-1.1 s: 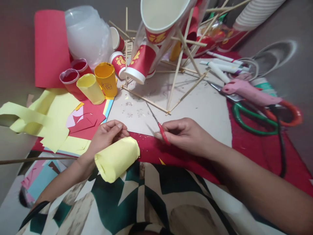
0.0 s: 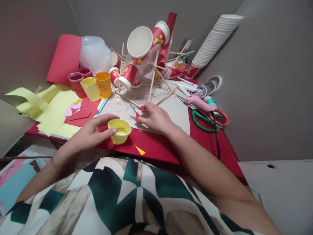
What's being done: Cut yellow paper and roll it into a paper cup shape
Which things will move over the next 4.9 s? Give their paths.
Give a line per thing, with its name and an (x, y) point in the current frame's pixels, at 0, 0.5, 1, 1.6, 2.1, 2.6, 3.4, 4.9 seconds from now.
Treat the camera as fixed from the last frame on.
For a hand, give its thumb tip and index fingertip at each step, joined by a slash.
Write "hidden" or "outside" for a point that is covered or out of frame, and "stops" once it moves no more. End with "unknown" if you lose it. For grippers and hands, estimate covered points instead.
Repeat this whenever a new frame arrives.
pale yellow handmade paper cup: (120, 131) (120, 113) (124, 102) (124, 109) (116, 118) (122, 108) (117, 106) (131, 90)
small red scissors: (137, 112) (140, 112) (145, 111) (144, 115) (143, 119) (142, 118) (139, 118) (139, 118)
left hand: (118, 132)/(121, 121) (124, 102)/(126, 101) (127, 94)/(131, 91) (120, 97)/(121, 99) (116, 126)/(124, 111) (117, 105)/(124, 100) (107, 90)/(111, 88) (116, 84)/(122, 89)
right hand: (138, 117)/(141, 112) (140, 116)/(142, 110) (146, 116)/(150, 112) (145, 120)/(148, 115) (147, 120)/(150, 123) (127, 108)/(124, 103) (121, 95)/(120, 91) (132, 99)/(133, 101)

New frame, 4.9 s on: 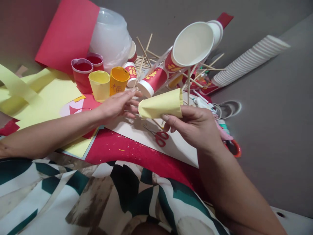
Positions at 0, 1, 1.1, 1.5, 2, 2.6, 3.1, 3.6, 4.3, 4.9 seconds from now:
pale yellow handmade paper cup: (161, 105) (159, 112) (162, 111) (159, 115) (156, 120) (154, 119) (163, 120) (165, 126) (161, 133) (159, 127)
left hand: (139, 90)/(143, 97) (152, 80)/(160, 98) (157, 79)/(165, 95) (155, 87)/(161, 100) (151, 93)/(157, 107) (147, 92)/(156, 105) (156, 88)/(165, 102) unknown

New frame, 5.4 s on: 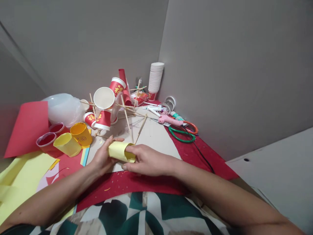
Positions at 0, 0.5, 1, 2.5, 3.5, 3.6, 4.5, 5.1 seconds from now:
pale yellow handmade paper cup: (122, 151) (119, 150) (122, 150) (130, 139) (130, 137) (130, 139) (127, 146) (127, 149)
left hand: (114, 137)/(122, 140) (113, 138)/(122, 139) (118, 138)/(124, 139) (114, 137)/(114, 137) (115, 144)/(112, 134) (112, 141)/(111, 129) (127, 155)/(120, 133) (129, 160)/(121, 135)
right hand: (122, 168)/(122, 161) (120, 163)/(122, 163) (122, 163)/(123, 165) (127, 140)/(126, 146) (128, 139)/(129, 145) (128, 140)/(128, 146) (127, 146)/(125, 152) (124, 158)/(119, 160)

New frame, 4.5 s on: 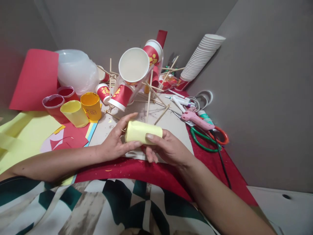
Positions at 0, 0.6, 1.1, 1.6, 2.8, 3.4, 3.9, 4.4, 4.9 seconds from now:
pale yellow handmade paper cup: (144, 133) (143, 137) (143, 138) (141, 137) (136, 128) (134, 135) (135, 138) stops
pink hot glue gun: (196, 119) (196, 119) (196, 119) (196, 119) (196, 119) (195, 116) (204, 112) (236, 105) (221, 116)
left hand: (140, 143)/(138, 116) (141, 150)/(141, 118) (139, 148)/(140, 118) (136, 137)/(138, 119) (133, 120)/(148, 128) (137, 127)/(146, 132) (136, 128)/(145, 133) (138, 130)/(148, 135) (138, 131)/(145, 133)
right hand: (145, 134)/(138, 139) (140, 147)/(129, 145) (140, 149)/(129, 144) (138, 155)/(127, 146) (201, 126)/(196, 123) (204, 126)/(208, 120) (213, 118)/(215, 115) (229, 126)/(218, 126) (219, 132)/(212, 128)

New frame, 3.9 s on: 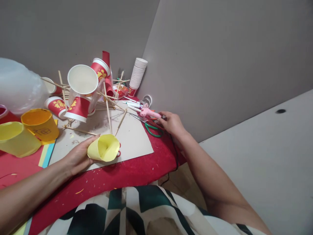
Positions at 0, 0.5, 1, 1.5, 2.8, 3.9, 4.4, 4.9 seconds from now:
pale yellow handmade paper cup: (104, 148) (104, 149) (104, 150) hidden (99, 156) (99, 159) stops
pink hot glue gun: (150, 114) (160, 107) (157, 114) (160, 119) (143, 141) (149, 141) stops
right hand: (155, 117)/(156, 114) (160, 120)/(156, 121) (157, 125)/(154, 123) (157, 135)/(153, 129) (152, 130)/(152, 125) (157, 144)/(153, 138) (151, 129)/(152, 125) (155, 133)/(154, 124)

